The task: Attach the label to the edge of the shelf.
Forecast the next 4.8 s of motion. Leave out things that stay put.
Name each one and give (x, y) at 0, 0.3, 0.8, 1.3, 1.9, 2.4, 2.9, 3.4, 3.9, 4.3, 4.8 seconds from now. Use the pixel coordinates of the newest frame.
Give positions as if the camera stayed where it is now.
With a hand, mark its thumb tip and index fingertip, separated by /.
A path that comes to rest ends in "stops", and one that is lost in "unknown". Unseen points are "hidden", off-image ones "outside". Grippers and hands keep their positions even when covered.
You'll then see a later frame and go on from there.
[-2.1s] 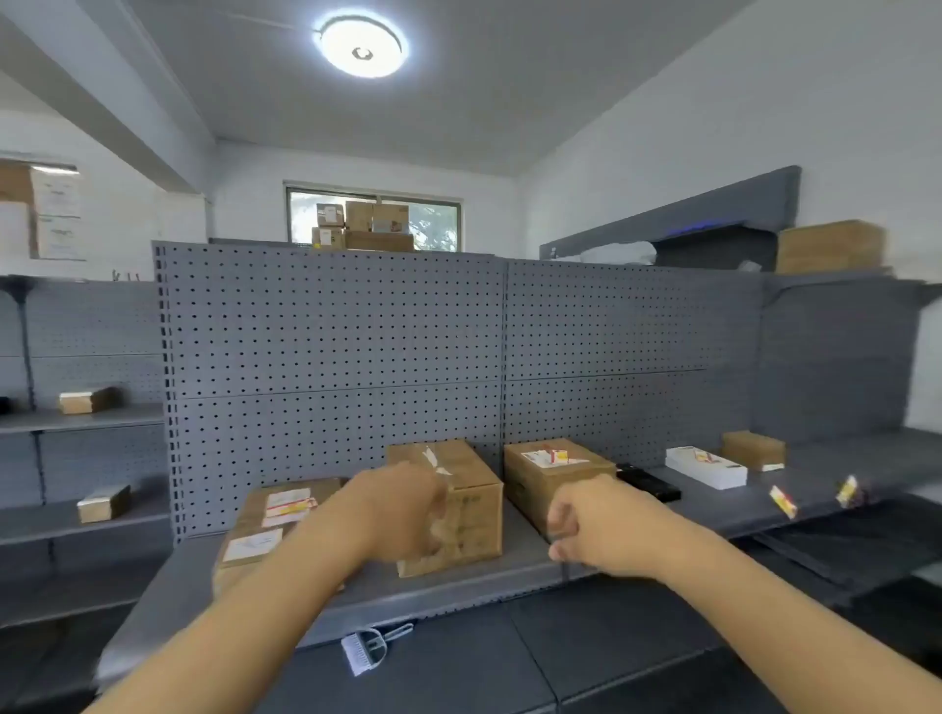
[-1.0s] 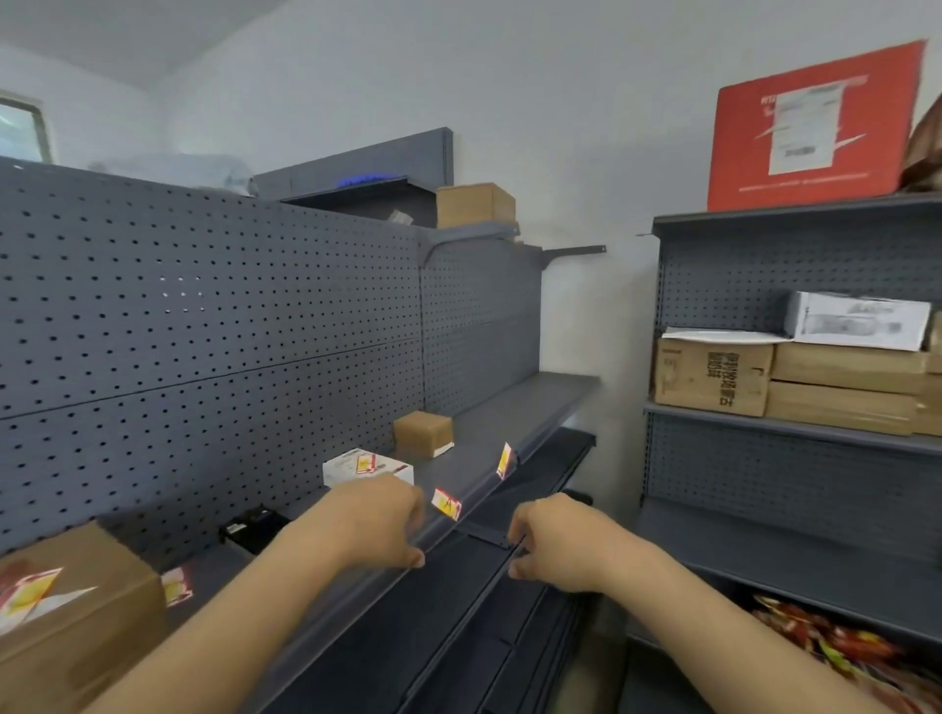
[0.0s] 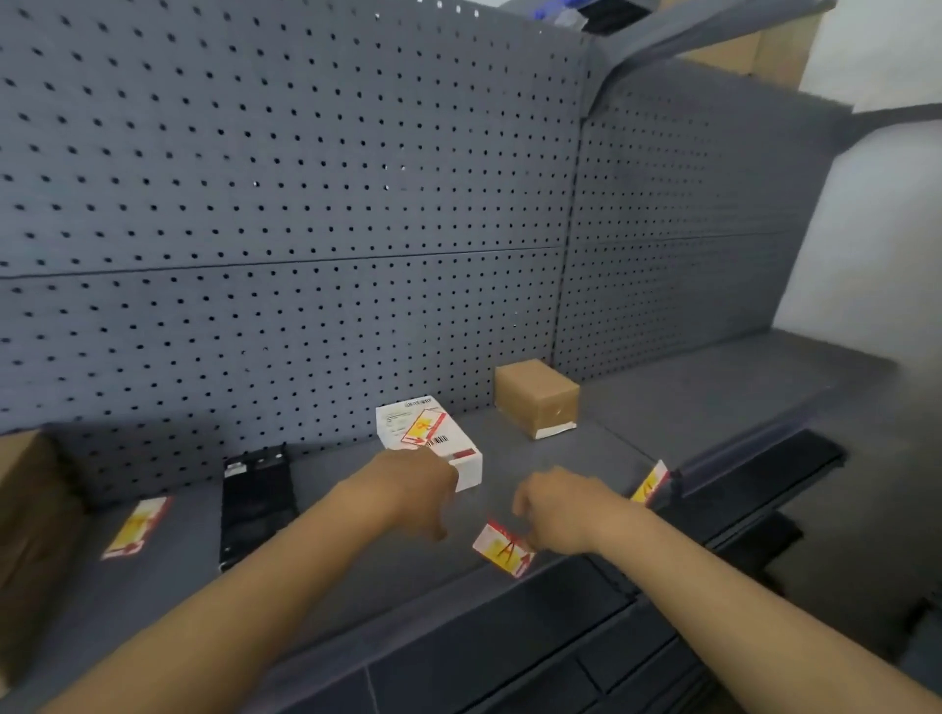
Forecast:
red and yellow label marked A: (503, 549) (503, 550) (435, 502) hidden hidden hidden hidden hidden hidden hidden hidden
left hand: (448, 527)/(448, 489) (445, 525)/(443, 491) (366, 537)/(357, 513) unknown
right hand: (524, 535)/(523, 515) (516, 536)/(509, 528) (443, 486)/(443, 492) unknown

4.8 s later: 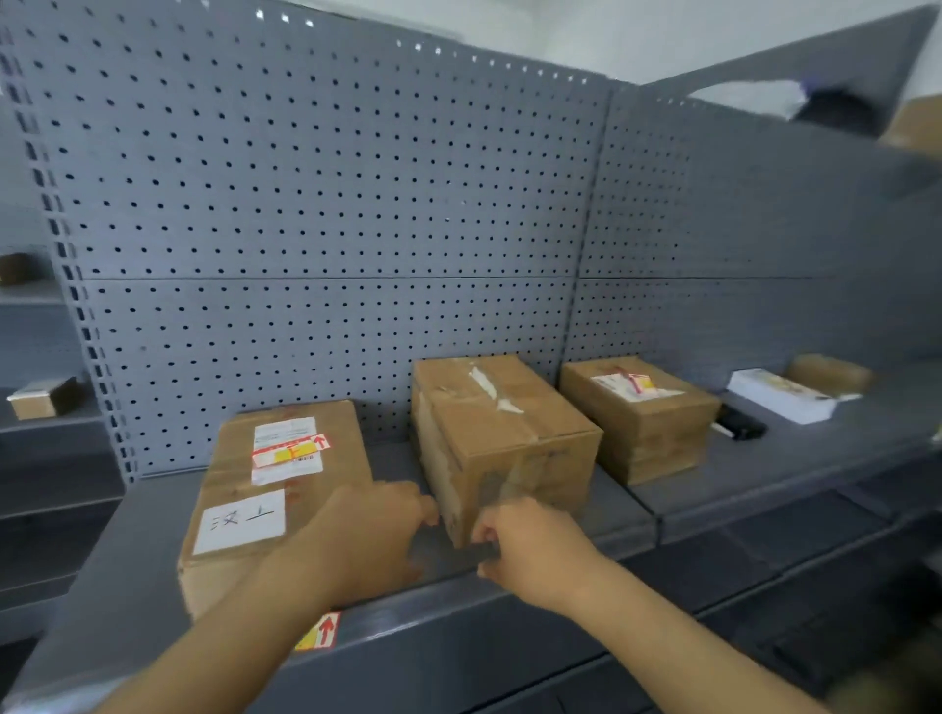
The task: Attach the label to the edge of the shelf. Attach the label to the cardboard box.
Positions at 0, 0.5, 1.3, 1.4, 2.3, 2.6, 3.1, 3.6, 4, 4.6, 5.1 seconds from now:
red and yellow label marked B: (787, 386) (787, 386) (787, 386) (787, 386) (787, 386) (787, 386) (774, 383) (780, 374) (784, 382) (718, 521) (556, 529)
left hand: (436, 549)/(446, 512) (680, 565)/(676, 525) (890, 499)/(887, 471) (894, 488)/(890, 464) (838, 426)/(819, 413) (796, 396)/(780, 383) (773, 376)/(759, 372) (783, 384)/(763, 377) (782, 405)/(758, 396) (748, 582)/(704, 567) (555, 578)/(524, 554)
right hand: (475, 564)/(470, 532) (721, 570)/(712, 536) outside/(933, 491) outside/(941, 479) (876, 423)/(870, 422) (818, 386)/(810, 384) (774, 381)/(786, 385) (780, 375)/(787, 379) (777, 379)/(790, 375) (720, 511)/(725, 514) (558, 512)/(553, 517)

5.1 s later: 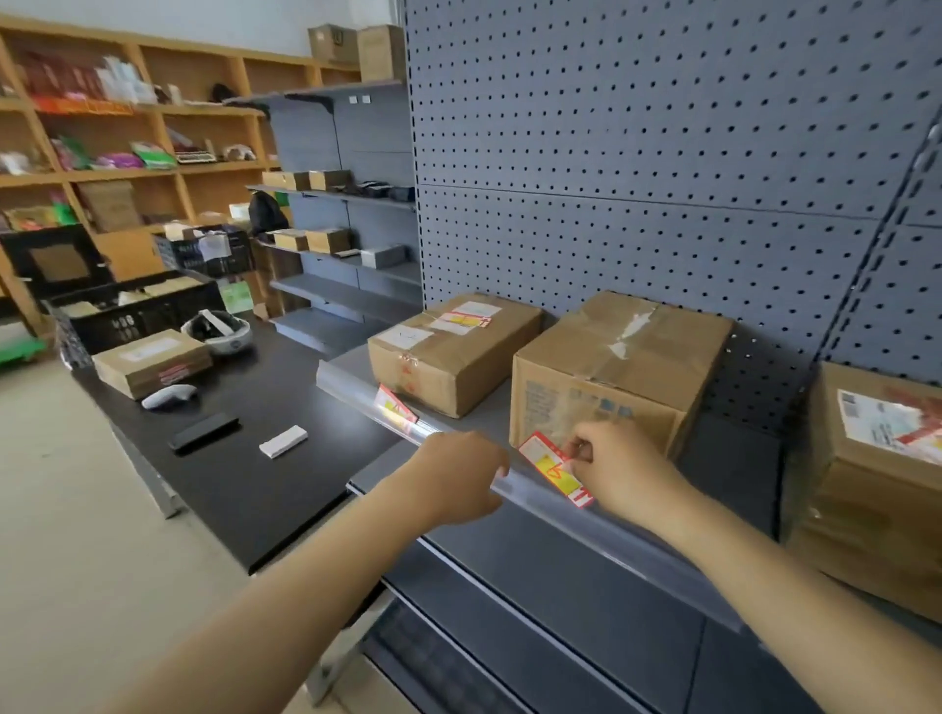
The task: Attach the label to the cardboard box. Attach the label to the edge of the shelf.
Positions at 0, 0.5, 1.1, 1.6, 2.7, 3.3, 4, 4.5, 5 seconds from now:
red and yellow label marked B: (556, 470) (552, 473) (556, 471) (554, 469) (531, 472) stops
red and yellow label marked C: (924, 437) (924, 437) (924, 437) (924, 437) (924, 437) (924, 437) (924, 437) (936, 445) outside
left hand: (503, 488)/(510, 462) (508, 491)/(529, 468) (510, 490)/(528, 471) (512, 483)/(531, 473) (606, 514)/(638, 496) (911, 526)/(934, 489) (889, 382)/(892, 353) (888, 397)/(887, 368) (916, 401)/(906, 376)
right hand: (565, 456)/(562, 459) (557, 464)/(555, 466) (563, 466)/(558, 463) (555, 464)/(552, 461) (650, 535)/(657, 521) outside outside/(941, 410) outside/(912, 421) outside

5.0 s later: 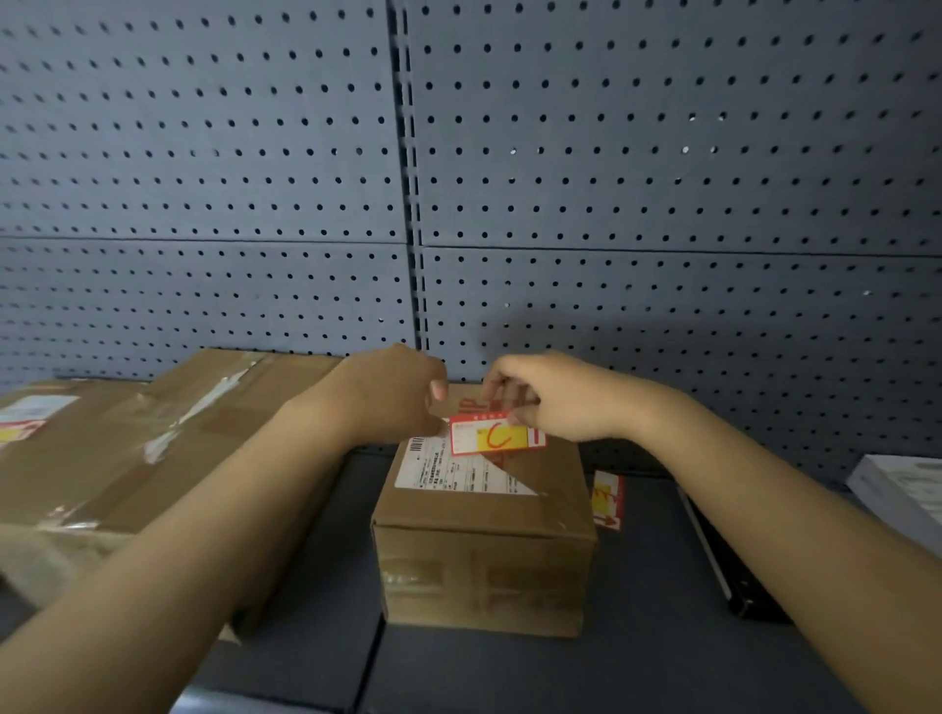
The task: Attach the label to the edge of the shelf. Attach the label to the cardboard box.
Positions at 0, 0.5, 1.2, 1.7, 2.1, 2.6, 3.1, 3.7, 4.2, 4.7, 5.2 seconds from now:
red and yellow label marked C: (496, 434) (511, 430) (491, 690) (457, 694) outside outside outside stops
left hand: (446, 426)/(446, 397) (405, 514)/(410, 486) outside outside outside outside/(408, 700) outside outside outside outside outside
right hand: (504, 415)/(481, 405) (547, 435)/(523, 412) outside/(494, 700) outside/(457, 693) outside/(459, 710) outside/(476, 713) outside unknown

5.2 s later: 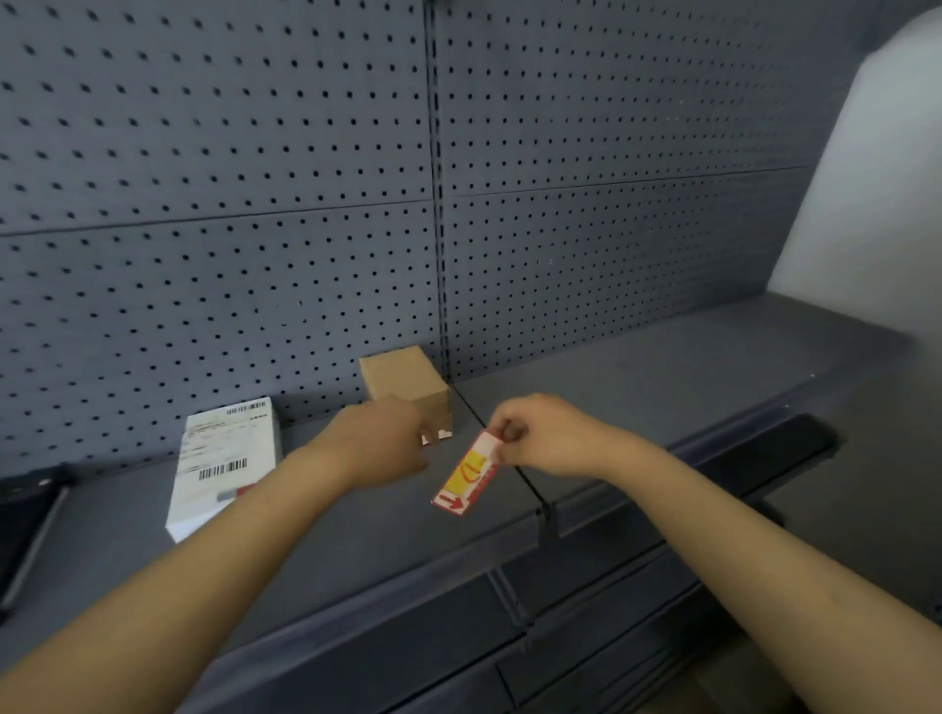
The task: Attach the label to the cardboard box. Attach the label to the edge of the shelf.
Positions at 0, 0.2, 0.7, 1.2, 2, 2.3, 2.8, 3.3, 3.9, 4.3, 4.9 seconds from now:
red and yellow label marked D: (469, 473) (440, 467) (281, 493) outside outside outside outside outside stops
left hand: (428, 451)/(437, 434) (426, 428)/(429, 428) (227, 461)/(228, 473) outside outside outside outside outside outside outside outside
right hand: (492, 455)/(485, 448) (440, 438)/(432, 423) (286, 506)/(287, 482) outside outside outside outside outside outside outside outside

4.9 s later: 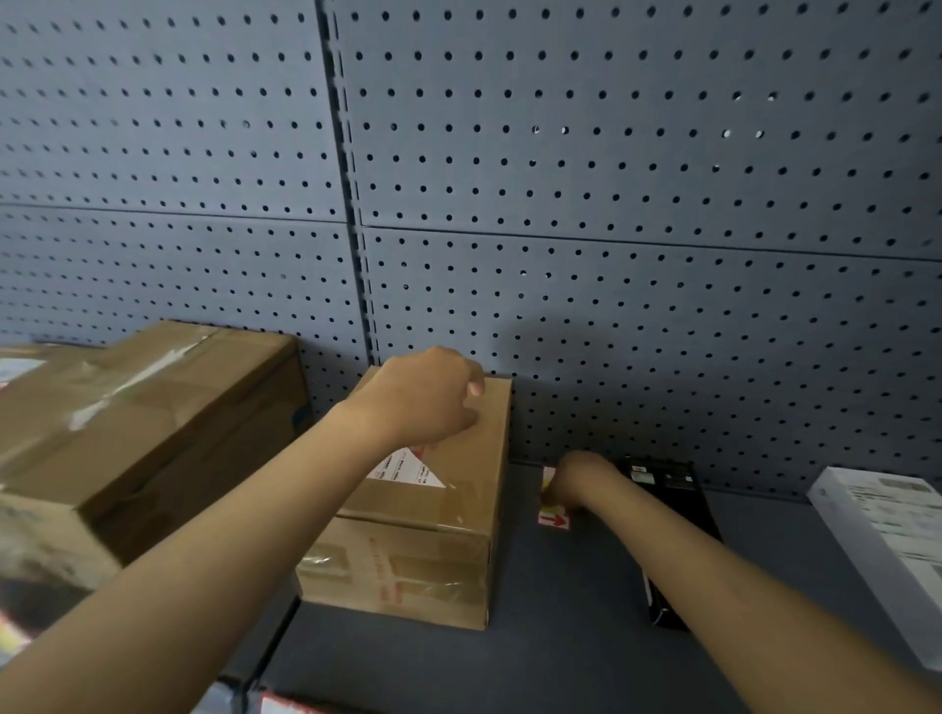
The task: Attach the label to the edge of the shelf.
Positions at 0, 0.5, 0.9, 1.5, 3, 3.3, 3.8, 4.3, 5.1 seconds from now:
red and yellow label marked E: (553, 499) (560, 498) (646, 516) outside outside outside outside outside outside
left hand: (473, 407)/(483, 391) (481, 411)/(491, 394) (606, 484)/(612, 450) outside outside outside outside outside outside
right hand: (541, 501)/(564, 491) (565, 490)/(574, 496) (659, 502)/(634, 494) outside outside outside outside outside outside

